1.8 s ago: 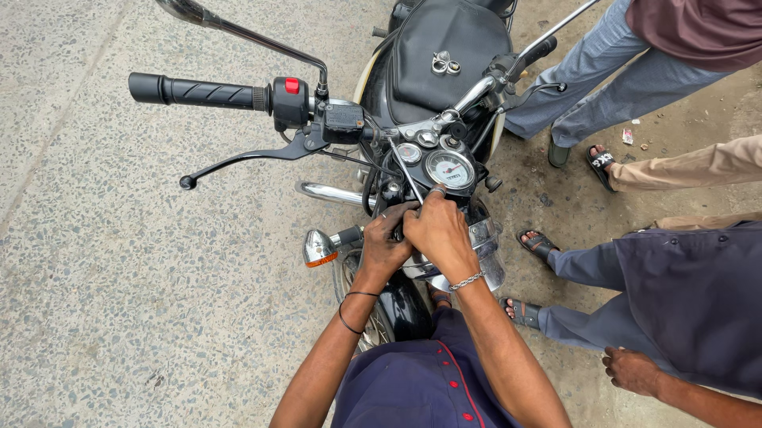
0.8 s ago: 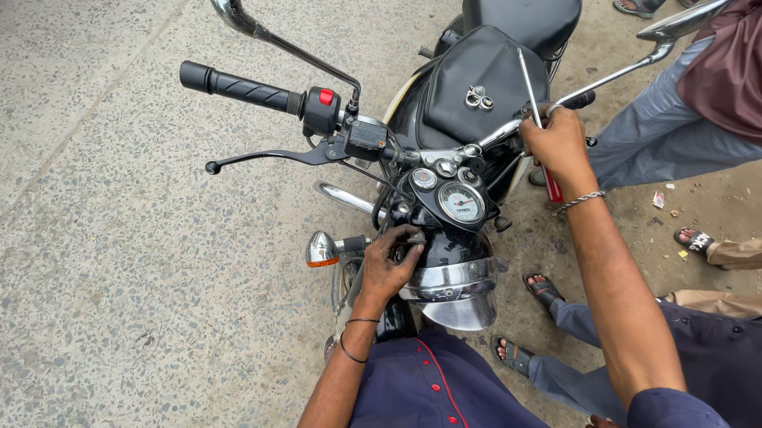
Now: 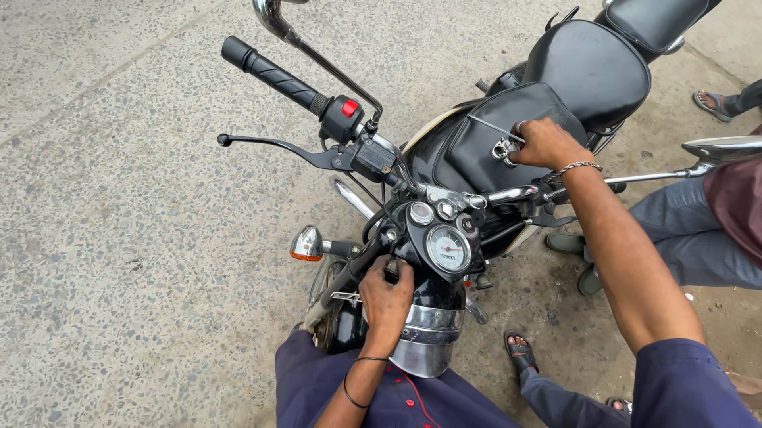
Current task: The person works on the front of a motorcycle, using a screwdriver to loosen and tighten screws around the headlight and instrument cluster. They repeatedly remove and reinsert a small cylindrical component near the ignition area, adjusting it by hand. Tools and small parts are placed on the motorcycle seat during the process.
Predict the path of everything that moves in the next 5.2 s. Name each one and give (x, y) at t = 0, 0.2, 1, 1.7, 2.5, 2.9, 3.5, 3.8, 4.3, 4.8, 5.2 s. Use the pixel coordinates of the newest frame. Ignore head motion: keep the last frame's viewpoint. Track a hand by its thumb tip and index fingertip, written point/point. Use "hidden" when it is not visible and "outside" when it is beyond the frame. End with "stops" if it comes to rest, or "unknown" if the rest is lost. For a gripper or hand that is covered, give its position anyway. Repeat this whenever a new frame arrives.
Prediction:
red-handled screwdriver: (516, 137) (499, 142) (531, 116) (520, 132) (521, 129) (520, 129) (512, 149) stops
left hand: (403, 261)/(394, 256) (402, 260)/(397, 263) (398, 262)/(394, 255) (402, 257)/(394, 256) (404, 274)/(391, 246) (410, 276)/(398, 255) (387, 264)/(398, 253) stops
right hand: (512, 160)/(515, 141) (502, 164)/(506, 149) (535, 131)/(535, 124) (521, 141)/(526, 133) (518, 140)/(527, 128) (523, 130)/(530, 119) (415, 279)/(414, 259) (394, 280)/(407, 258) (399, 272)/(408, 256) (401, 269)/(406, 257) (407, 267)/(407, 263)

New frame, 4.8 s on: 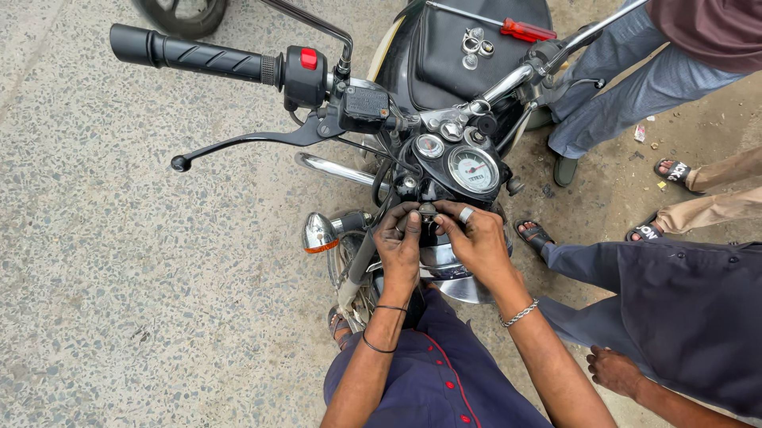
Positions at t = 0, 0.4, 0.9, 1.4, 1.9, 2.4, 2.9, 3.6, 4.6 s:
left hand: (416, 215)/(417, 207) (418, 215)/(412, 210) (424, 217)/(422, 198) (426, 207)/(427, 203) (427, 208)/(428, 203) (432, 215)/(427, 204) (420, 205)/(424, 202) (419, 205)/(424, 203) (421, 212)/(422, 207)
right hand: (439, 218)/(437, 204) (442, 214)/(439, 210) (440, 230)/(434, 235) (435, 225)/(422, 238) (432, 227)/(427, 244) (435, 227)/(435, 242) (435, 229)/(437, 208) (429, 232)/(436, 205) (428, 227)/(423, 244)

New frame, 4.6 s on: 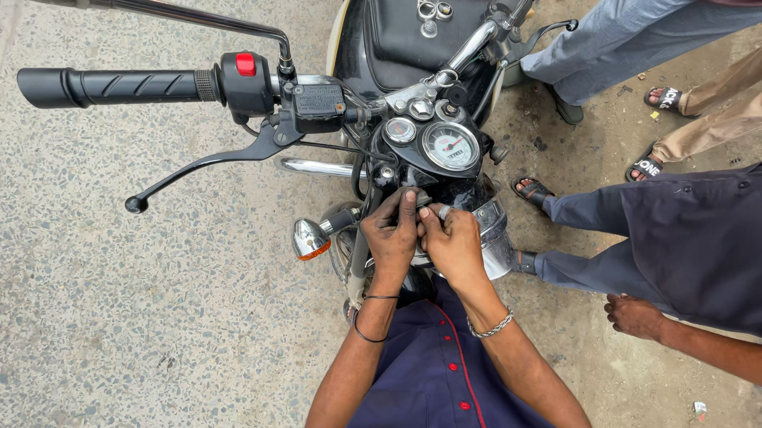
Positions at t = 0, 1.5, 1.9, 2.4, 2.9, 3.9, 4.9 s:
left hand: (412, 194)/(413, 188) (404, 194)/(405, 186) (403, 190)/(403, 183) (414, 191)/(410, 184) (412, 192)/(408, 184) (417, 208)/(401, 191) (411, 203)/(410, 194)
right hand: (422, 209)/(421, 228) (424, 197)/(422, 186) (425, 191)/(423, 187) (428, 202)/(426, 189) (428, 192)/(426, 190) (425, 207)/(421, 189) (427, 199)/(428, 194)

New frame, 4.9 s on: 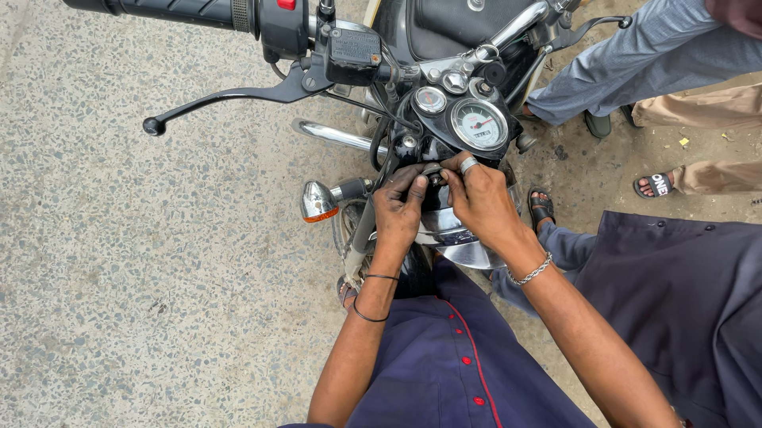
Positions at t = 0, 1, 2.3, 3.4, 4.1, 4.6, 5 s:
left hand: (427, 175)/(427, 168) (428, 170)/(428, 179) (426, 165)/(433, 183) (421, 166)/(419, 136) (419, 165)/(418, 139) (425, 163)/(429, 186) (428, 166)/(440, 171)
right hand: (444, 173)/(446, 168) (435, 186)/(445, 170) (430, 183)/(443, 173) (446, 168)/(452, 135) (430, 180)/(443, 176) (433, 185)/(443, 175) (448, 197)/(451, 186)

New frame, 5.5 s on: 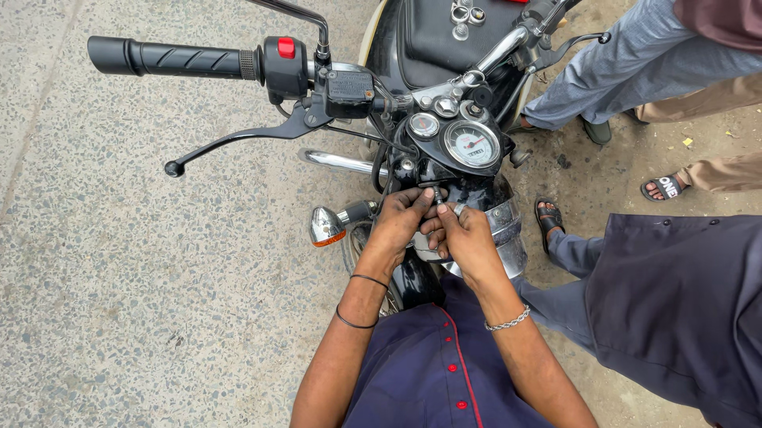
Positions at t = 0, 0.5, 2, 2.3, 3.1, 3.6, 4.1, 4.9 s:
black rubber bulb holder: (435, 190) (431, 190) (437, 189) (437, 189) (437, 185) (430, 180) (412, 192) hidden
small light bulb: (439, 201) (437, 198) (441, 198) (441, 197) (436, 215) (482, 259) (553, 284) (612, 270)
motorcycle handlebar and headlight assembly: (446, 107) (446, 107) (446, 107) (446, 107) (446, 107) (446, 107) (446, 107) (452, 82)
left hand: (429, 190)/(443, 196) (430, 191)/(445, 198) (435, 193)/(447, 196) (436, 193)/(448, 195) (430, 189)/(441, 192) (429, 186)/(435, 192) (401, 199)/(403, 191) (479, 87)/(453, 93)
right hand: (442, 205)/(429, 218) (438, 205)/(430, 221) (443, 205)/(435, 218) (439, 203)/(439, 214) (434, 222)/(430, 218) (477, 267)/(470, 243) (556, 286)/(536, 290) (610, 277)/(610, 259)

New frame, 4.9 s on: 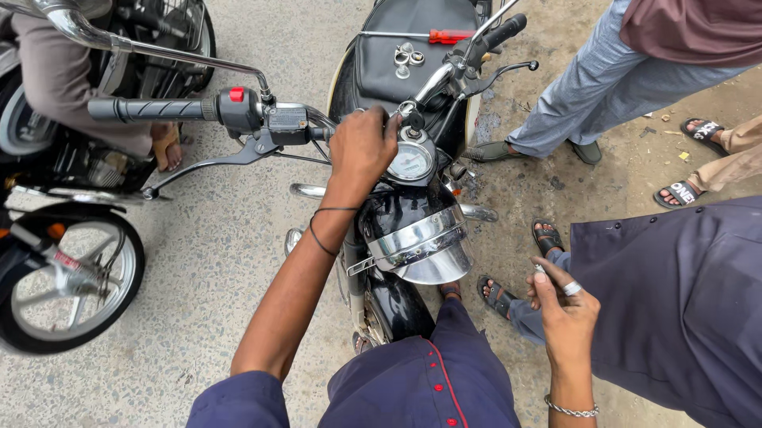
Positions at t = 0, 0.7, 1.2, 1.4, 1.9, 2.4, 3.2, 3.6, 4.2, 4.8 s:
small light bulb: (539, 270) (520, 216) (508, 213) (502, 200) (464, 182) (455, 170) stops
motorcycle handlebar and headlight assembly: (383, 119) (379, 136) stops
left hand: (398, 120)/(381, 127) (418, 131)/(407, 131) (446, 170)/(454, 155) (433, 176)/(447, 166) (434, 181)/(444, 172) (431, 177)/(447, 164) (437, 177)/(447, 166) stops
right hand: (537, 276)/(537, 260) (525, 219)/(523, 213) (516, 220)/(514, 212) (508, 205)/(505, 198) (469, 190)/(469, 181) (460, 175)/(461, 168) (458, 174)/(459, 174) (457, 174)/(455, 171) (457, 171)/(458, 166) (465, 176)/(461, 167)

